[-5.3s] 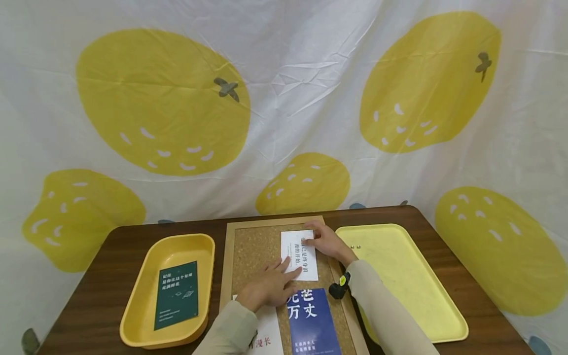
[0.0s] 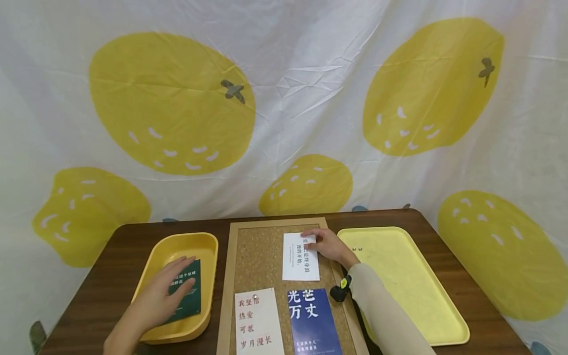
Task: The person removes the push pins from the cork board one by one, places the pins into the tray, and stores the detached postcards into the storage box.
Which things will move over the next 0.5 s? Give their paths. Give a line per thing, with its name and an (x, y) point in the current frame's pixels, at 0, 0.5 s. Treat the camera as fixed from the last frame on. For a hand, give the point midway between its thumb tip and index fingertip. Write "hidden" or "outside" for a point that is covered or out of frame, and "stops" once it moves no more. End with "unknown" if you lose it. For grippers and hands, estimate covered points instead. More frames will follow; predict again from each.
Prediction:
left hand: (205, 263) (183, 264)

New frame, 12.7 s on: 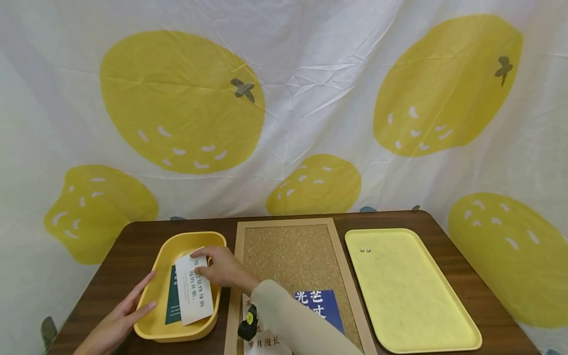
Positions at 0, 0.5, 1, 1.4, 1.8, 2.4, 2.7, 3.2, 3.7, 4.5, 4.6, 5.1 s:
white postcard with dark Chinese text: (194, 287) (193, 288) (193, 288) (192, 288) (192, 289) (190, 291) (190, 291) (189, 294) (189, 295) stops
right hand: (201, 259) (200, 261) (201, 259) (201, 258) (201, 257) (202, 255) (204, 256) (205, 257) (206, 258) (210, 253) (211, 253) (224, 249)

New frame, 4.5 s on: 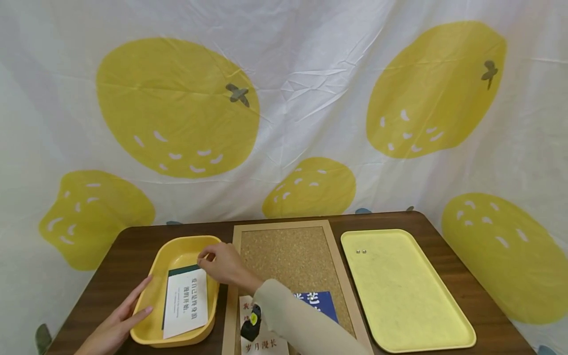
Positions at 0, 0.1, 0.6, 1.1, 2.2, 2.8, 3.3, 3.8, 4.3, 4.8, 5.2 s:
right hand: (207, 257) (208, 256) (221, 252) (232, 254) (259, 270) (259, 287) (261, 293) stops

